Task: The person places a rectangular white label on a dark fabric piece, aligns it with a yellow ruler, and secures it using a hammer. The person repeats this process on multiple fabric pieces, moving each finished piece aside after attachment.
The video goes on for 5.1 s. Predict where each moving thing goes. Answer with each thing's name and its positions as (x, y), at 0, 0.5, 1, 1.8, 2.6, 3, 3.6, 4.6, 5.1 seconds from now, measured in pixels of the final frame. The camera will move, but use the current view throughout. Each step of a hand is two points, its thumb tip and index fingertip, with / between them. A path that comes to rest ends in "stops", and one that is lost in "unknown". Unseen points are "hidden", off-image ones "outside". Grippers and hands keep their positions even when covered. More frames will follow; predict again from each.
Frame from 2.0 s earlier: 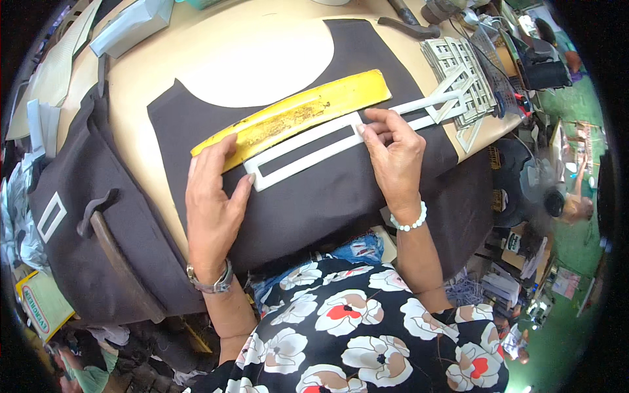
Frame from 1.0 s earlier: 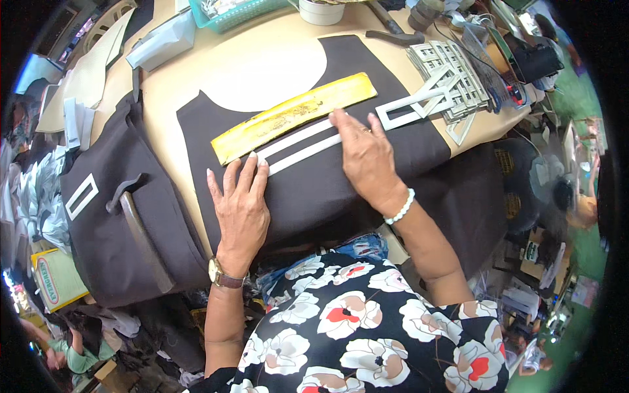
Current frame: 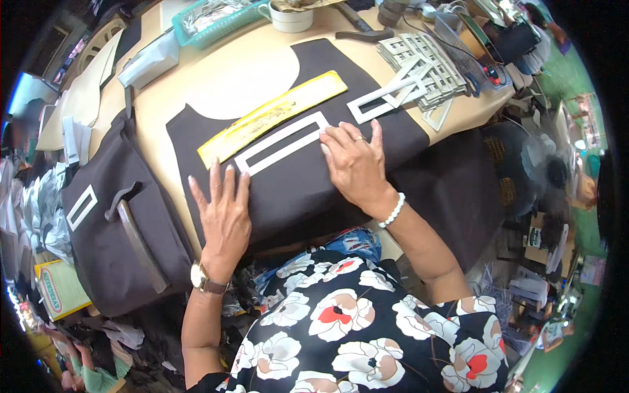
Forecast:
off-white rectangular frame label: (405, 77) (413, 69) (394, 30) (363, 8) (345, 57) (346, 59) (354, 61) (343, 55) hidden
off-white rectangular frame label: hidden hidden hidden (397, 55) (401, 62) (411, 52) (422, 58) hidden hidden
off-white rectangular frame label: (381, 101) (382, 104) (387, 95) (397, 76) (397, 76) (397, 76) (397, 76) (424, 64) hidden
left hand: (234, 204)/(242, 173) (234, 202)/(235, 189) (236, 203)/(236, 190) (368, 49)/(366, 43) (354, 50)/(363, 53) (343, 47)/(363, 55) (349, 47)/(371, 58) (323, 35)/(359, 49) (363, 39)/(388, 63)
right hand: (321, 150)/(323, 138) (391, 105)/(372, 84) (400, 49)/(397, 16) outside (398, 52)/(392, 43) (389, 50)/(415, 29) (421, 61)/(434, 37) (426, 65)/(426, 52) (452, 62)/(463, 52)

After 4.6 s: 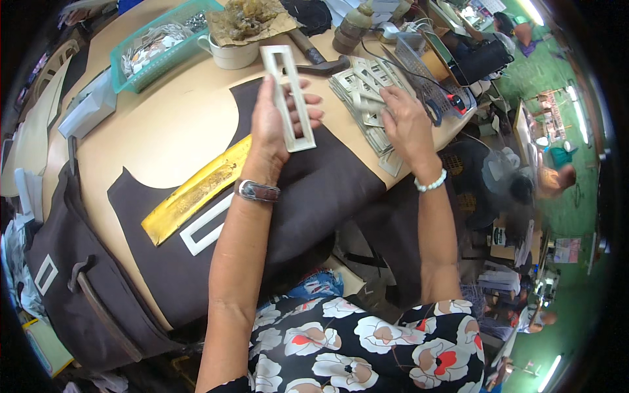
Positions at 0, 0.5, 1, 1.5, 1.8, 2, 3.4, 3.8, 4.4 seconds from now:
yellow ruler: (204, 185) (204, 185) (204, 185) (177, 142) (170, 134) stops
white rectangular frame label: (214, 224) (214, 224) (214, 224) (214, 224) (214, 224) (214, 224) hidden (65, 329) (47, 270)
dark fabric piece: (285, 226) (285, 226) (285, 226) (285, 226) (285, 226) (230, 242) hidden (119, 368) (88, 305)
left hand: (266, 74)/(308, 86) (312, 80)/(340, 102) unknown
right hand: (383, 104)/(384, 87) (411, 90)/(424, 78) (338, 134)/(336, 115) (210, 134)/(203, 112) (307, 118)/(320, 111) (318, 125)/(329, 124) unknown

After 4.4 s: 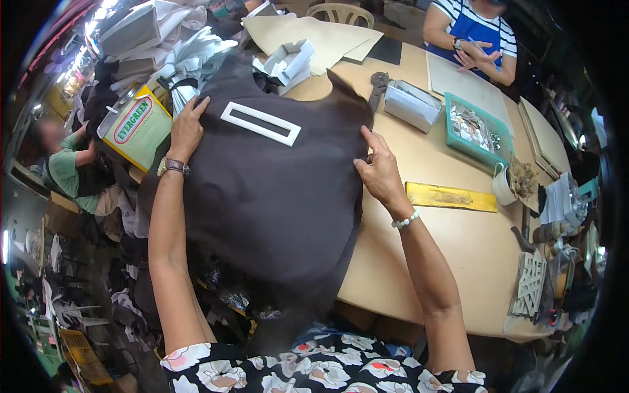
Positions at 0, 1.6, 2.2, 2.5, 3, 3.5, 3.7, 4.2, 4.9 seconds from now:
dark fabric piece: (270, 192) (272, 198) (283, 198) (279, 196) (289, 183) stops
wooden-handled hammer: hidden hidden hidden hidden hidden (387, 200) (308, 237) (310, 219) (310, 219)
left hand: (192, 116)/(206, 96) (269, 113)/(253, 101) (282, 113)/(259, 96) (291, 114)/(264, 101) (301, 118)/(265, 105) (300, 119)/(264, 105) (298, 118)/(263, 105) (273, 104)/(255, 96) (404, 273)/(415, 234)
right hand: (358, 161)/(363, 130) (351, 153)/(356, 130) (358, 197)/(363, 193) (341, 220)/(349, 213) (314, 236)/(296, 216) (376, 204)/(373, 199) (293, 251)/(293, 243) (312, 309)/(304, 292) (449, 330)/(454, 325)

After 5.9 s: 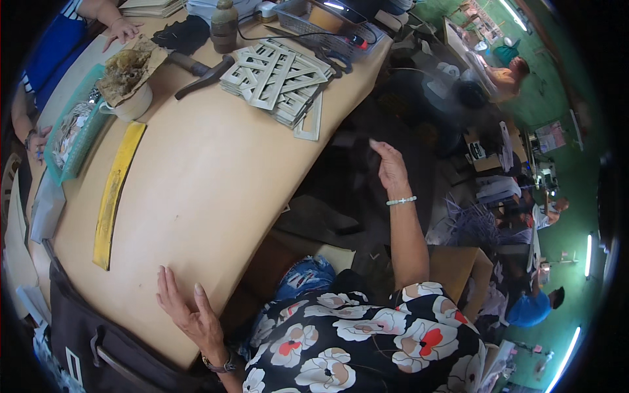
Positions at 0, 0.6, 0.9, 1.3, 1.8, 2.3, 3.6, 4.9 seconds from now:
yellow ruler: (115, 192) (115, 192) (115, 192) (115, 192) (115, 192) (115, 192) (115, 192) (187, 211)
dark fabric piece: (354, 187) (399, 145) (130, 262) (162, 205) (162, 241) (185, 236) (189, 249) (204, 257)
left hand: (194, 287)/(167, 268) (220, 284)/(180, 259) (248, 286)/(188, 252) (163, 293)/(138, 276) (154, 312)/(131, 295) (184, 308)/(138, 299) (226, 295)/(187, 282) (239, 310)/(194, 294)
right hand: (372, 141)/(370, 143) (455, 96)/(439, 89) (39, 212)/(57, 228) (101, 315)/(78, 269) (180, 141)/(176, 102) (234, 232)/(223, 188) (258, 185)/(258, 159) (232, 180)/(232, 143)

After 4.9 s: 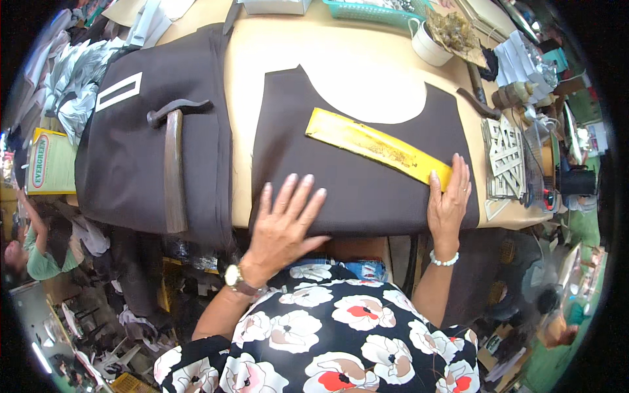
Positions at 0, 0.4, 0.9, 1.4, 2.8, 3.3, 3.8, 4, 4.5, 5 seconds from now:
left hand: (319, 239)/(322, 192) (296, 247)/(282, 200) (300, 208)/(279, 169) (298, 172)/(286, 139) (300, 172)/(286, 138) (287, 178)/(283, 147) stops
right hand: (432, 174)/(455, 157) (451, 174)/(469, 159) (443, 176)/(465, 160) (454, 170)/(459, 156) (456, 169)/(462, 155) (452, 173)/(457, 157) (445, 172)/(448, 159) (444, 173)/(446, 161) stops

